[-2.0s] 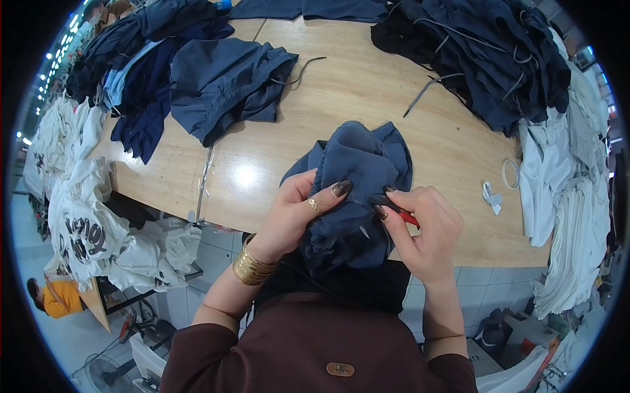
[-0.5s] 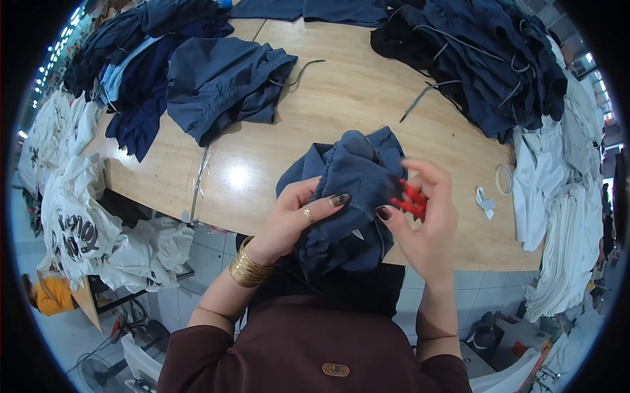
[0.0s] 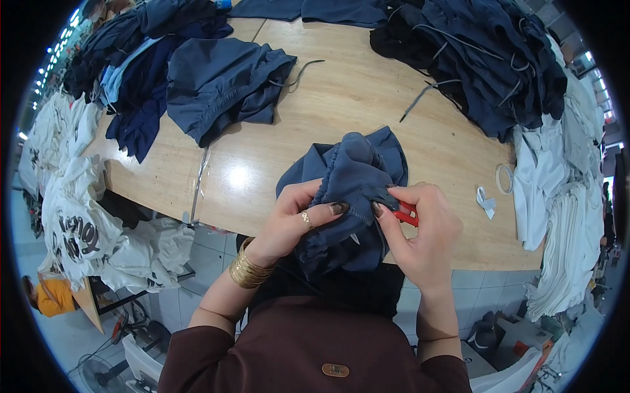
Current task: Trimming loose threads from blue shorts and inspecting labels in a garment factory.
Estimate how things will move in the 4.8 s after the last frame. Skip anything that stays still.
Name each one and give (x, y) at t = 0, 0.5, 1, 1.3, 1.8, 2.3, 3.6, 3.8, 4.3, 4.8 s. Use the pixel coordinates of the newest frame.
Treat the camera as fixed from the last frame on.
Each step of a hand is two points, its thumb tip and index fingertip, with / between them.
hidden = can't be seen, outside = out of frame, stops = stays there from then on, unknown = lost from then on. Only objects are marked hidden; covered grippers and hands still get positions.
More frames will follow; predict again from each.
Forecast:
blue shorts: (345, 201) (341, 201) (340, 199) (342, 200) (343, 198) (343, 198) (347, 195) (350, 202) (331, 185) (275, 191)
red thread snips: (400, 209) (393, 207) (383, 208) (390, 206) (392, 203) (393, 205) (440, 206) (429, 212) (427, 197) (288, 164)
left hand: (336, 208)/(350, 195) (343, 202)/(353, 191) (348, 185)/(363, 183) (348, 185)/(363, 181) (348, 186)/(365, 181) (346, 178)/(361, 176) (351, 177)/(365, 173) (362, 188)/(374, 188) (275, 135)/(288, 130) (201, 164)/(219, 150)
right hand: (383, 209)/(396, 196) (370, 201)/(376, 180) (369, 193)/(375, 176) (370, 193)/(375, 177) (369, 189)/(376, 178) (370, 197)/(377, 189) (410, 205)/(432, 192) (403, 220)/(431, 197) (412, 187)/(416, 185) (269, 179)/(267, 167)

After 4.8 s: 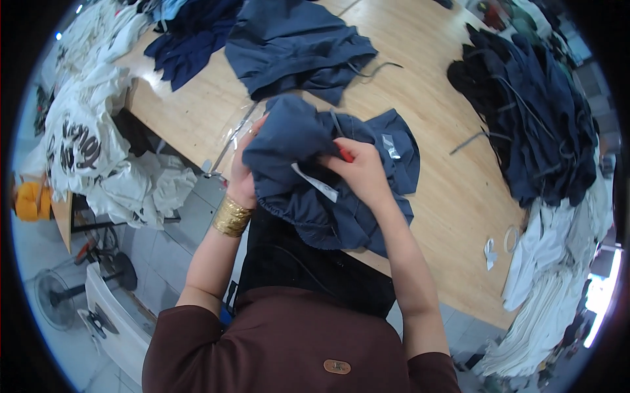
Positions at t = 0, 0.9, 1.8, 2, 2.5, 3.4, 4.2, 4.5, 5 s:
blue shorts: (325, 177) (321, 168) (344, 179) (351, 177) (364, 178) (373, 180) (375, 184) (371, 183) (376, 190)
red thread snips: (345, 154) (383, 128) (423, 183) (426, 195) (419, 222) (448, 207) (439, 211) (436, 212) (433, 216)
left hand: (255, 119)/(285, 112) (304, 174)/(314, 148) (323, 147)/(337, 140) (343, 162)/(360, 156) (360, 191)/(375, 182) (380, 179)/(384, 161) (368, 197)/(394, 178) (369, 195)/(391, 176) (395, 187)/(393, 186)
right hand: (322, 162)/(322, 148) (348, 120)/(351, 136) (386, 165)/(394, 158) (396, 185)/(407, 175) (403, 196)/(413, 186) (424, 194)/(437, 187) (420, 209)/(439, 203) (419, 212)/(438, 207) (419, 215)/(437, 210)

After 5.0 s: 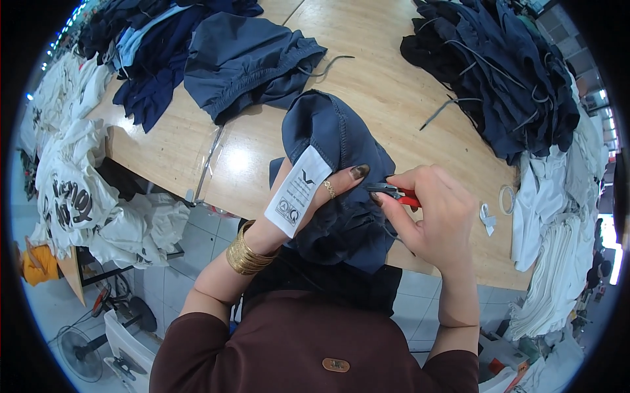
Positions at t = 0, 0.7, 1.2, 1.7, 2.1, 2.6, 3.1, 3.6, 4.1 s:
red thread snips: (399, 195) (404, 197) (406, 195) (412, 195) (404, 197) (403, 191) (398, 194) stops
left hand: (354, 175)/(355, 174) (344, 171)/(339, 136) (341, 174)/(341, 142) (330, 176)/(334, 153) (344, 172)/(345, 155) (346, 171)/(350, 157) (342, 170)/(347, 158) (342, 168)/(348, 157) (344, 169)/(353, 158)
right hand: (385, 196)/(401, 187) (386, 197)/(403, 188) (387, 196)/(402, 189) (389, 186)/(391, 174) (391, 178)/(390, 172) (381, 189)/(403, 176) (377, 189)/(397, 180) (380, 186)/(398, 176) (380, 192)/(398, 182)

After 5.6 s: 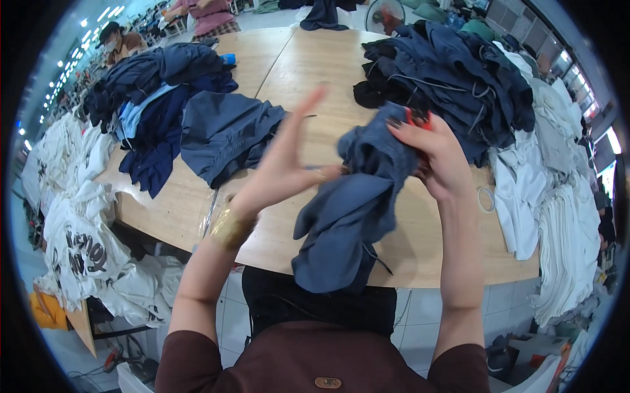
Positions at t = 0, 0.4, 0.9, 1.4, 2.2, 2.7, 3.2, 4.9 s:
blue shorts: (352, 201) (405, 167) (323, 165) (334, 180) (368, 132) (321, 166) (298, 152) (319, 209)
red thread snips: (419, 122) (500, 84) (423, 88) (469, 43) (520, 67) (372, 100) (422, 84) (381, 195)
left hand: (336, 163)/(327, 95) (343, 75)/(364, 69) (262, 23)/(291, 12) (261, 85)/(294, 70) (256, 94)/(272, 87) (325, 105)/(336, 99) (203, 82)/(219, 73) (334, 195)/(338, 192)
right hand: (390, 121)/(388, 125) (478, 85)/(468, 86) (383, 105)/(380, 91) (427, 48)/(419, 48) (510, 58)/(503, 49) (353, 129)/(333, 107) (395, 121)/(424, 116) (365, 200)/(375, 187)

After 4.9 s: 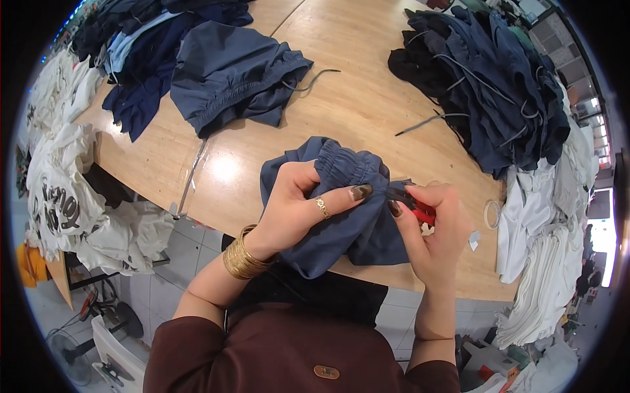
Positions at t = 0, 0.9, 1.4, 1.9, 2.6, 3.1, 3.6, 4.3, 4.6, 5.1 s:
blue shorts: (335, 206) (325, 221) (324, 235) (378, 158) (390, 142) (404, 129) (361, 71) (327, 137) (334, 138) (337, 131)
red thread snips: (415, 205) (397, 215) (402, 174) (598, 139) (600, 160) (606, 172) (569, 78) (392, 229) (407, 185) (431, 157)
left hand: (359, 192)/(363, 189) (350, 242)/(360, 227) (348, 212)/(358, 189) (201, 55)/(254, 41) outside outside unknown
right hand: (393, 205)/(411, 194) (360, 237)/(363, 196) (373, 201)/(360, 140) (594, 139)/(587, 129) (586, 154)/(586, 156) (589, 159)/(587, 158) (556, 58)/(562, 64) (382, 224)/(388, 209) (398, 181)/(400, 176) (415, 153)/(411, 157)

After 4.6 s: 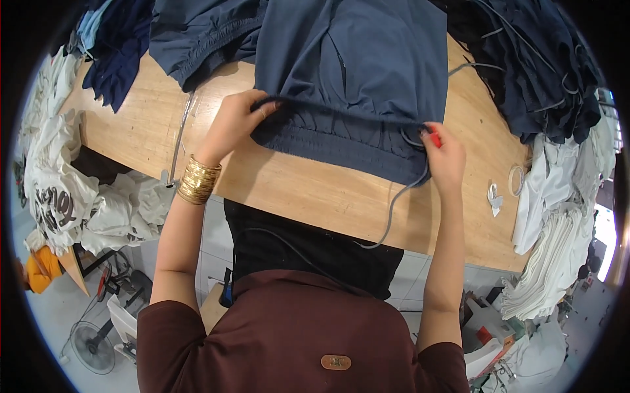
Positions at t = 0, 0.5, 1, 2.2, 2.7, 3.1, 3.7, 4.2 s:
blue shorts: (349, 79) (353, 70) (351, 72) (340, 125) (342, 139) (337, 147) (342, 151) (321, 167)
red thread snips: (434, 138) (464, 111) (458, 105) (450, 84) (460, 129) (435, 171) (455, 89) (361, 197)
left hand: (274, 105)/(270, 100) (268, 67)/(273, 75) (268, 69)/(267, 83) (291, 46)/(303, 29) (270, 117)/(269, 107) (277, 145)/(281, 123) (323, 97)/(326, 78) (259, 102)/(276, 106)
right hand: (425, 133)/(426, 126) (446, 103)/(441, 106) (440, 100)/(433, 104) (433, 83)/(433, 73) (442, 129)/(446, 136) (415, 162)/(426, 140) (439, 86)/(443, 88) (364, 194)/(358, 184)

